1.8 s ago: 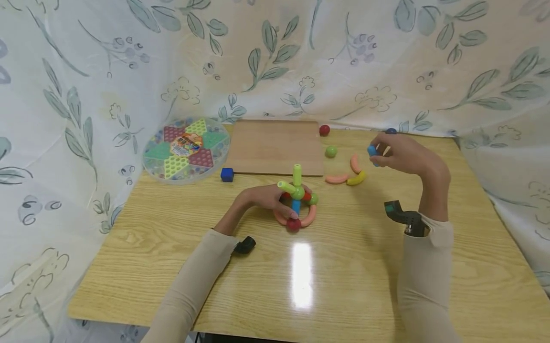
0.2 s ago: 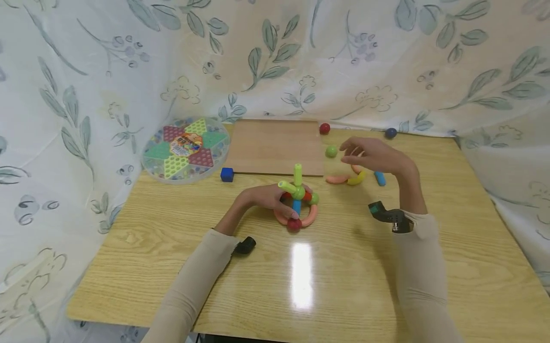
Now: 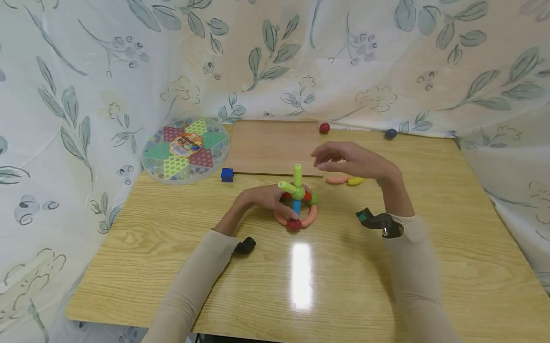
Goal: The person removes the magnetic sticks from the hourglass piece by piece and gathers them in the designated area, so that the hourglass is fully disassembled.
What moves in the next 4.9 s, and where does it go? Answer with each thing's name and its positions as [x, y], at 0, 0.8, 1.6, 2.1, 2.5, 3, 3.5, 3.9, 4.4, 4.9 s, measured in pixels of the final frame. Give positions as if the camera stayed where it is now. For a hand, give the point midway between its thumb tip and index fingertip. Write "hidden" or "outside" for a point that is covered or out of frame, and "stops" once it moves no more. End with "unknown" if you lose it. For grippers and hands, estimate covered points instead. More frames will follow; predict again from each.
lime green magnetic stick: [298, 175] [297, 174] [371, 127] [392, 159] [388, 177] stops
right hand: [320, 163] [298, 174] [375, 127] [398, 158] [394, 172] [384, 175] [387, 173] [369, 153] [302, 174] [290, 199]

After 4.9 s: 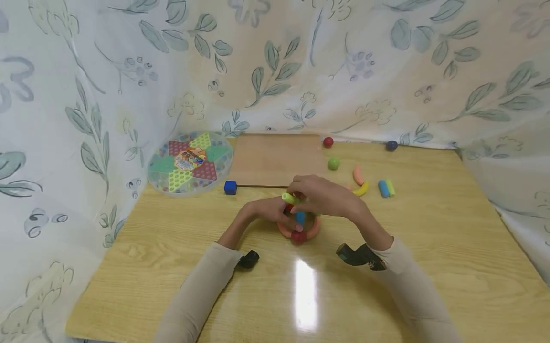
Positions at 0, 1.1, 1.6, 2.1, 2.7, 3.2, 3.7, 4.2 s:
lime green magnetic stick: [290, 198] [296, 181] [325, 162] [378, 137] [402, 160] [397, 188] [394, 187] [392, 185]
right hand: [293, 209] [298, 192] [325, 169] [377, 138] [406, 161] [406, 187] [406, 184] [322, 181]

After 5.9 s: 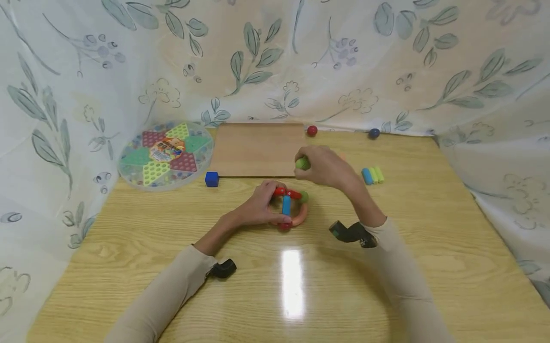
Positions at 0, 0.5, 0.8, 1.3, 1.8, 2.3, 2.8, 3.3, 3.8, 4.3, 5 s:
green magnetic ball: [302, 164] [403, 138] [402, 161] [362, 164] stops
red magnetic stick: [295, 194] [295, 194] [295, 194] [295, 194] [295, 194] [295, 194] [290, 197] [293, 193] [304, 176] [365, 164] [363, 184]
right hand: [301, 167] [403, 138] [407, 165] [402, 152] [387, 152] [353, 147] [297, 195] [299, 200] [311, 183] [375, 174] [369, 188]

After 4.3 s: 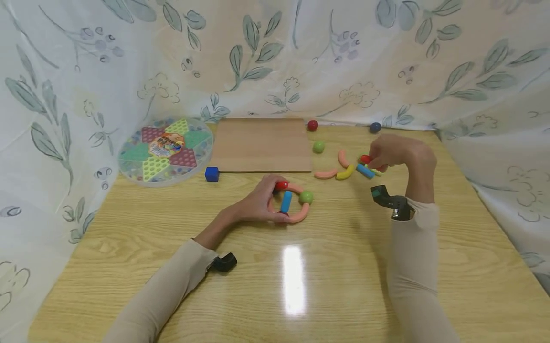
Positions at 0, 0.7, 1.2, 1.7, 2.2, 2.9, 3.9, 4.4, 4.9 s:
red magnetic stick: [365, 159] [364, 179] [358, 181] stops
blue magnetic stick: [286, 201] [286, 201] [286, 201] [287, 200] [278, 197] [275, 196] [371, 164] [369, 182] [368, 185]
right hand: [377, 169] [370, 184] [352, 175] [302, 203] [290, 206] [280, 206] [380, 175] [379, 188] [329, 179]

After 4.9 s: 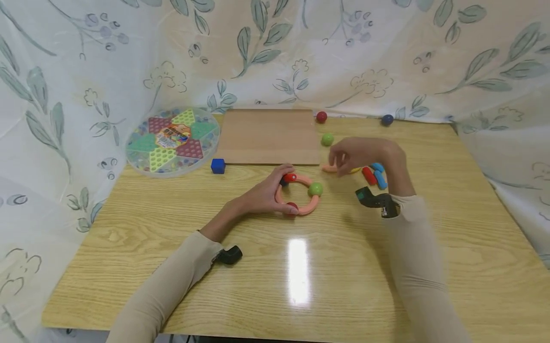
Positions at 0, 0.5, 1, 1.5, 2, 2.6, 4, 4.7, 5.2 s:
red magnetic stick: [290, 177] [290, 177] [292, 174] [359, 142] [394, 173] [390, 181] stops
green magnetic ball: [315, 190] [315, 190] [315, 190] [315, 190] [308, 196] [307, 196] [328, 195] [428, 165] [334, 124]
curved pink magnetic stick: [310, 208] [310, 208] [310, 208] [310, 208] [294, 210] stops
red magnetic ball: [292, 206] [292, 206] [292, 206] [292, 206] [274, 202] stops
right hand: [340, 173] [292, 181] [296, 180] [362, 151] [405, 180] [395, 177] [331, 201] [432, 165] [425, 151]

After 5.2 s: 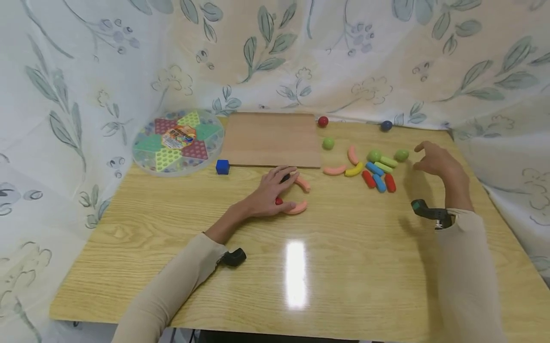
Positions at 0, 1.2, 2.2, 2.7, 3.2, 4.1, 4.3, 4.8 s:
curved pink magnetic stick: [302, 183] [300, 183] [334, 184] [348, 192] stops
curved pink magnetic stick: [297, 209] [297, 209] [297, 209] [297, 209] [297, 209] [292, 214] [295, 215] [340, 184]
left hand: [301, 187] [290, 186] [290, 187] [290, 187] [291, 186] [293, 191] [292, 191] unknown
right hand: [421, 157] [303, 186] [337, 186] [348, 193] [339, 187] [291, 216] [292, 215] [337, 185]

